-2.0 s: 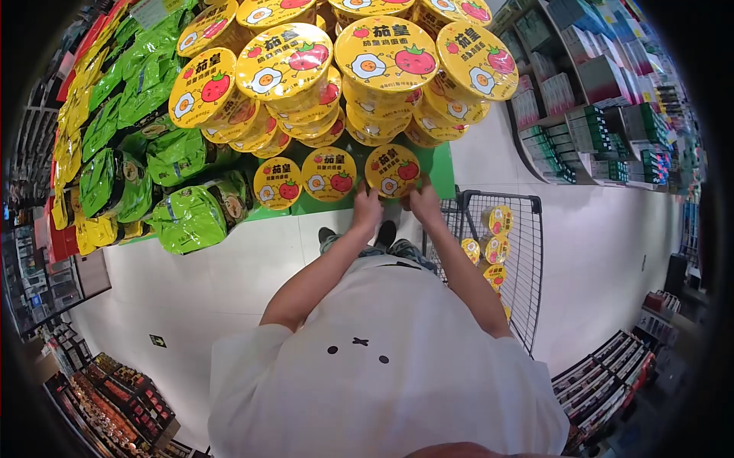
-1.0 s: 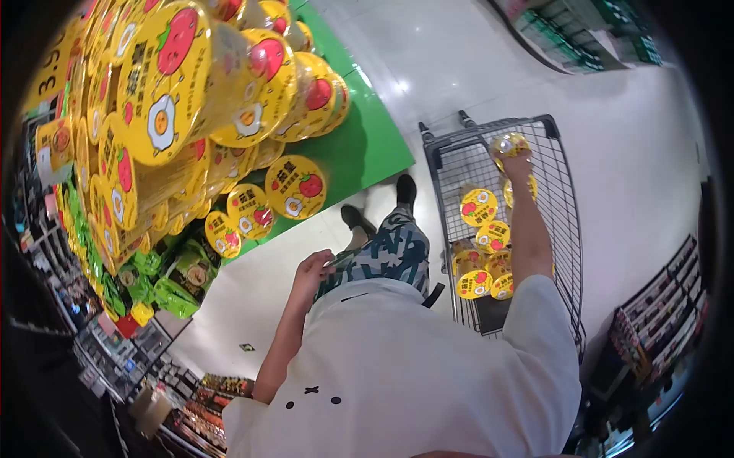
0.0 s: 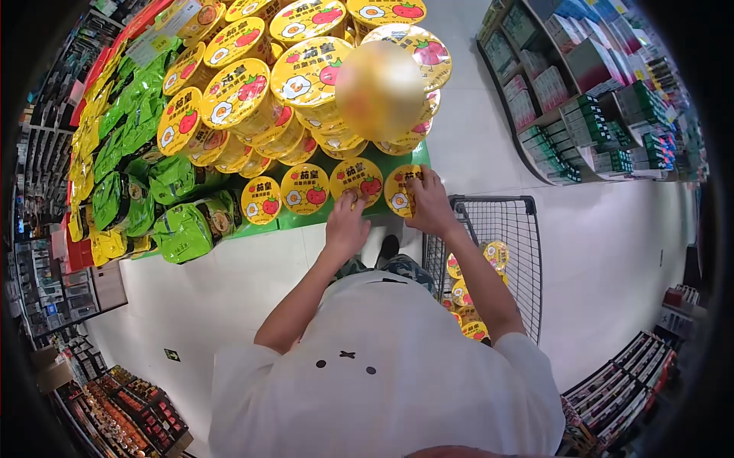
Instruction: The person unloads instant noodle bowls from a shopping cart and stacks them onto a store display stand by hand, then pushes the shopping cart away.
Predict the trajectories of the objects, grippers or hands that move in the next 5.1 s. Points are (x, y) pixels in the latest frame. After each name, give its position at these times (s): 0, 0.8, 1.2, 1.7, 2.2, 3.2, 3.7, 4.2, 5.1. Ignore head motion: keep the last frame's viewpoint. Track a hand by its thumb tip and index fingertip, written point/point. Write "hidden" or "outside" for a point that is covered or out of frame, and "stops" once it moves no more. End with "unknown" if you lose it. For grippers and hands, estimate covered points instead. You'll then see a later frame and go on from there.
yellow instant noodle bowl: (455, 266) (455, 266) (462, 259) (491, 249) (266, 221) (246, 199) (275, 238) (242, 199) (241, 199)
left hand: (367, 224)/(363, 196) (351, 233)/(345, 240) (353, 255)/(348, 257) (372, 256)/(374, 249) (253, 225)/(240, 207) (239, 224)/(234, 215) (253, 237)/(268, 225) (243, 216)/(242, 210) (278, 249)/(280, 256)
right hand: (412, 213)/(414, 181) (470, 253)/(478, 252) (447, 259)/(473, 257) (476, 259)/(513, 250) (277, 234)/(289, 200) (272, 196)/(275, 183) (275, 210)/(266, 198) (249, 227)/(239, 196) (442, 248)/(443, 245)

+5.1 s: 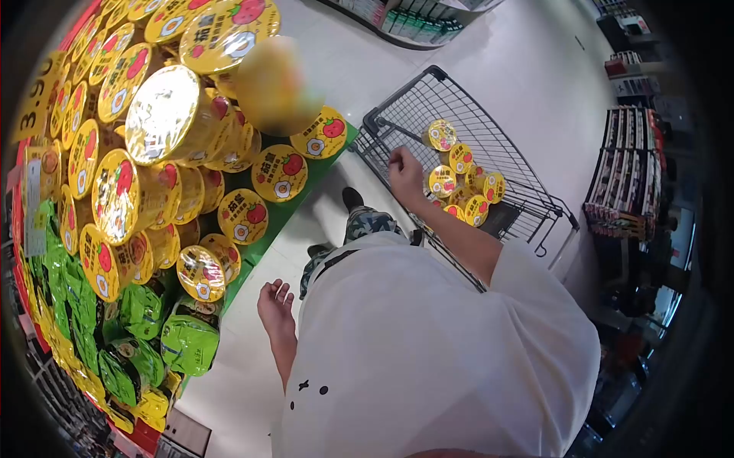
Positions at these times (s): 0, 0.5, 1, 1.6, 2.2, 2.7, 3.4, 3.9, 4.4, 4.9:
yellow instant noodle bowl: (440, 135) (441, 133) (434, 128) (266, 208) (223, 225) stops
yellow instant noodle bowl: (443, 181) (443, 181) (443, 181) (443, 181) (443, 181) (443, 181) (440, 180) (455, 154) (274, 165) (262, 177)
left hand: (266, 284)/(272, 288) (292, 329)/(294, 332) (296, 282)/(295, 290) (258, 250)/(259, 239) (243, 255)/(242, 242) (292, 269)/(295, 269) (317, 248)/(313, 246) (325, 224)/(320, 224) (254, 238)/(206, 227) (256, 233)/(207, 225)
right hand: (394, 163)/(392, 160) (433, 146)/(452, 130) (422, 133)/(448, 125) (281, 235)/(252, 199) (240, 253)/(217, 228) (401, 180)/(404, 179) (425, 186)/(451, 171) (445, 161)/(467, 144) (280, 201)/(271, 156) (268, 209)/(258, 164)

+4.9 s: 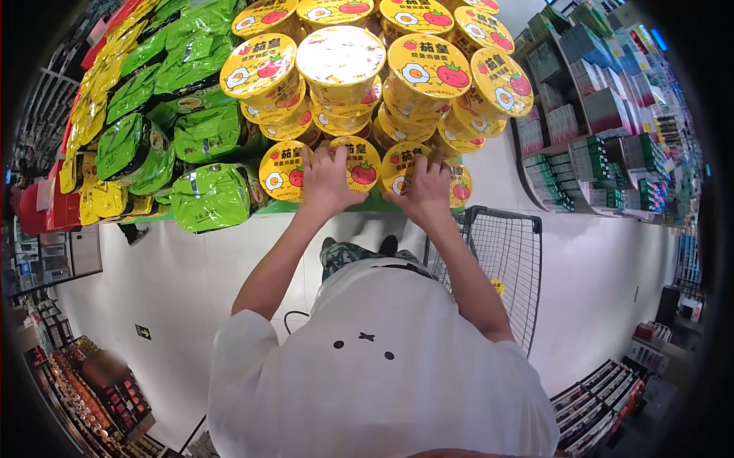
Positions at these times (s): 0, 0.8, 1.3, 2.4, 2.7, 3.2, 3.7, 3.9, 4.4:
yellow instant noodle bowl: (452, 326) (452, 326) (452, 323) (482, 229) (480, 196) (467, 182) stops
left hand: (365, 194)/(342, 150) (385, 207)/(378, 209) (437, 243)/(435, 240) (471, 221)/(457, 201) (454, 183)/(457, 196) (457, 191)/(454, 187) (441, 221)/(435, 221) (428, 230)/(428, 236) (442, 242)/(441, 246)
right hand: (390, 191)/(421, 161) (480, 252)/(482, 255) (444, 316)/(463, 330) (494, 242)/(503, 234) (500, 212)/(490, 218) (477, 204)/(466, 205) (488, 250)/(481, 255) (481, 308)/(487, 314) (457, 326)/(480, 339)

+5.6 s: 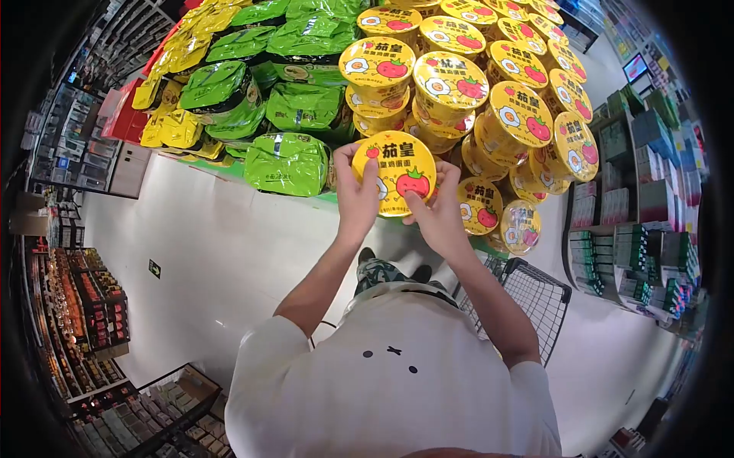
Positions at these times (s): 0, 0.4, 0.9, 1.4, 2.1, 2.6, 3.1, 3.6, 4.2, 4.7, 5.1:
yellow instant noodle bowl: (393, 173) (368, 150) (368, 150) (363, 152) stops
yellow instant noodle bowl: (505, 347) (505, 347) (505, 347) (505, 347) (504, 344) (514, 342) (516, 262) (446, 173) (431, 172) stops
left hand: (371, 161)/(360, 148) (348, 138)/(344, 125) (359, 157)/(347, 132) (437, 232)/(435, 232) (447, 282)/(447, 277) (461, 286)/(462, 281) (505, 277)/(507, 228) (401, 195)/(408, 185) (397, 198)/(399, 187) (397, 199)/(406, 195) (399, 245)/(398, 249)
right hand: (406, 194)/(427, 171) (383, 165)/(397, 153) (386, 174)/(398, 165) (510, 326)/(511, 327) (495, 337)/(510, 352) (505, 339)/(518, 352) (495, 272)/(540, 265) (427, 199)/(458, 175) (410, 194)/(449, 174) (425, 209)/(460, 190) (506, 341)/(507, 344)

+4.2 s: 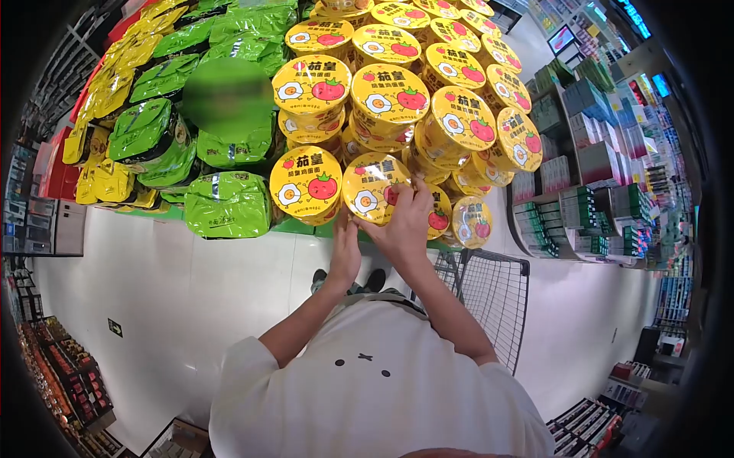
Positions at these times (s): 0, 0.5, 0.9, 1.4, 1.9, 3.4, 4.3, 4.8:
yellow instant noodle bowl: (476, 367) (476, 367) (476, 367) (476, 363) (472, 362) (441, 207) stops
left hand: (347, 222)/(346, 208) (348, 223)/(354, 215) (355, 264)/(355, 267) (386, 270)/(380, 262) (388, 282)/(377, 269) (410, 227)/(411, 232) (408, 266)/(407, 273) (410, 281)/(409, 287)
right hand: (361, 217)/(398, 190) (380, 230)/(413, 206) (479, 326)/(480, 328) (466, 359)/(477, 360) (466, 358)/(479, 369) (435, 238)/(456, 204) (444, 350)/(449, 359) (424, 332)/(427, 362)

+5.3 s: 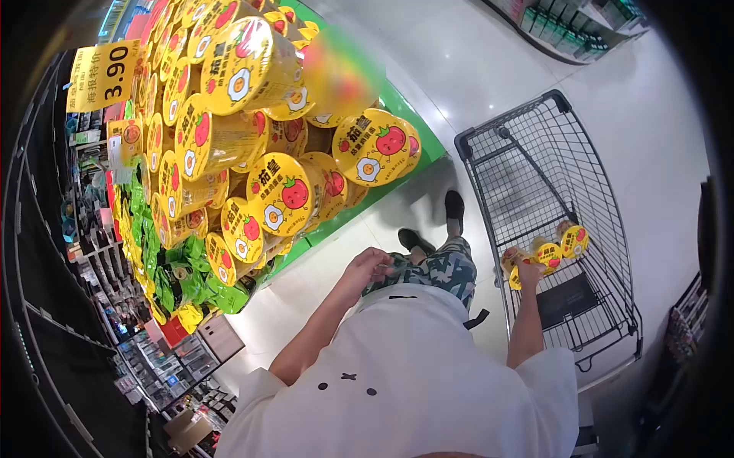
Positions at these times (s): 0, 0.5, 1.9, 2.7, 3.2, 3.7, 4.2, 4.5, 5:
yellow instant noodle bowl: (520, 270) (433, 270) (332, 146) (344, 143) stops
yellow instant noodle bowl: (548, 256) (548, 256) (548, 256) (548, 256) (548, 256) (545, 256) (544, 268) (526, 290) (461, 314)
left hand: (380, 254)/(387, 258) (401, 230)/(458, 261) (353, 240)/(383, 224) (400, 272)/(406, 277) (401, 299)/(411, 297) (400, 320)/(407, 319) (509, 299)/(502, 277) (515, 303)/(509, 266) (446, 324)/(442, 291)
right hand: (515, 258)/(538, 266) (436, 311)/(433, 259) (336, 203)/(308, 142) (489, 294)/(497, 285) (536, 294)/(545, 291) (527, 259)/(555, 256) (532, 284)/(560, 271) (513, 319)/(540, 289) (564, 248)/(578, 222)

